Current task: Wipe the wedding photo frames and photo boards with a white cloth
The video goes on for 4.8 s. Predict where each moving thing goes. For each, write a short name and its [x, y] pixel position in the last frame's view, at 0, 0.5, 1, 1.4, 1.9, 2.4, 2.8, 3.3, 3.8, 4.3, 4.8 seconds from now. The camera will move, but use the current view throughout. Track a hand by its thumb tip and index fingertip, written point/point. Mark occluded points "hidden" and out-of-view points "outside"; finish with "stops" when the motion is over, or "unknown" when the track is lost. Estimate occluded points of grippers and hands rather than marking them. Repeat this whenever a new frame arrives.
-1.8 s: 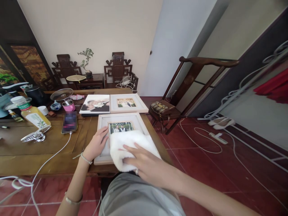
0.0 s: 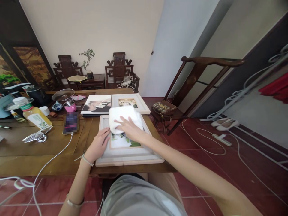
white fluffy cloth: [125, 118] [132, 154] [121, 116] [122, 137] [149, 144] [143, 99] [116, 115] [146, 117] [159, 147] [144, 121] [143, 130]
left hand: [110, 137]/[113, 131] [109, 137]/[113, 130] [108, 134]/[107, 121] [106, 135]/[107, 122] [111, 137]/[113, 128] stops
right hand: [131, 130]/[115, 129] [145, 174]/[119, 170] [120, 125]/[109, 122] [121, 159]/[110, 153] [151, 161]/[138, 161] [144, 116]/[138, 112] [119, 123]/[110, 125] [150, 125]/[138, 126] [162, 165]/[146, 162] [144, 132]/[133, 124] [146, 143]/[132, 141]

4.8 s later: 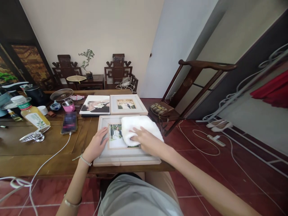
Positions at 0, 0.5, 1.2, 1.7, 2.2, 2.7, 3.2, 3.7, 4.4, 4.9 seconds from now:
white fluffy cloth: [140, 130] [139, 137] [137, 135] [136, 127] [135, 131] [133, 137] [129, 125] [134, 145] [128, 130] [128, 138]
right hand: [144, 142]/[130, 141] [147, 153]/[129, 148] [145, 149]/[127, 147] [142, 142]/[125, 135] [140, 144]/[123, 141] [140, 155]/[121, 148] [133, 137]/[118, 135] [142, 165]/[121, 158] [132, 142]/[117, 140] [136, 154]/[117, 150]

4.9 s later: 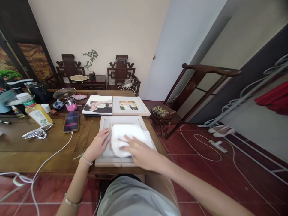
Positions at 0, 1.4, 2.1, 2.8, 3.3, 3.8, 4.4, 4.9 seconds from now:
white fluffy cloth: [130, 139] [145, 127] [119, 116] [149, 126] [153, 154] [137, 111] [144, 149] [140, 123]
right hand: [138, 155]/[119, 151] [161, 141]/[147, 135] [123, 123]/[115, 125] [148, 135]/[140, 136] [167, 175]/[142, 169] [140, 123]/[128, 117] [152, 166]/[134, 162] [142, 137]/[129, 127]

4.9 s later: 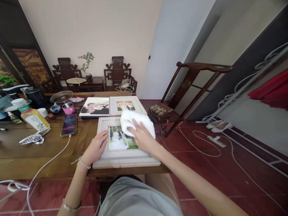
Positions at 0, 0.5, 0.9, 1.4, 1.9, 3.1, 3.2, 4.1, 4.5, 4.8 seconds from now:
white fluffy cloth: [137, 123] [137, 130] [139, 158] [132, 118] [143, 162] [138, 166] [135, 164] [130, 139] [132, 152] [125, 113]
right hand: [139, 137]/[126, 128] [138, 144]/[125, 139] [149, 179]/[126, 171] [133, 131]/[122, 124] [156, 180]/[132, 181] [153, 188]/[129, 187] [148, 187]/[124, 183] [135, 155]/[118, 150] [143, 167]/[122, 164] [132, 124]/[119, 119]

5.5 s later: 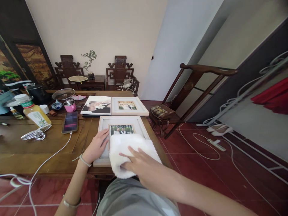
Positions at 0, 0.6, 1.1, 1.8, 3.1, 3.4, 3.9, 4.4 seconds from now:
white fluffy cloth: [132, 154] [126, 114] [123, 143] [128, 100] [139, 134] [130, 115] [130, 154] [122, 113]
left hand: [109, 139]/[112, 131] [108, 137]/[111, 129] [105, 136]/[106, 125] [109, 140]/[112, 132] [109, 139]/[112, 133] [109, 139]/[112, 132] [107, 138]/[112, 133] [105, 135]/[108, 126]
right hand: [143, 171]/[120, 168] [130, 125]/[116, 121] [125, 161]/[111, 158] [131, 115]/[121, 110] [147, 148]/[128, 143] [133, 125]/[119, 120] [142, 171]/[118, 171] [124, 125]/[111, 121]

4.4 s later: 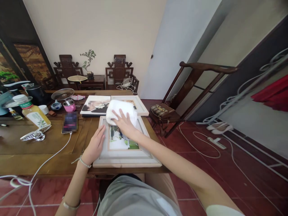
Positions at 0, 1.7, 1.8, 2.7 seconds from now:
white fluffy cloth: [122, 113] [143, 144] [140, 144] [143, 149]
white frame with garden wedding photo: [124, 138] hidden [115, 95] [130, 98]
right hand: [124, 125]/[111, 120] [155, 159]/[149, 163] [148, 163]/[143, 162] [146, 103]/[146, 105]

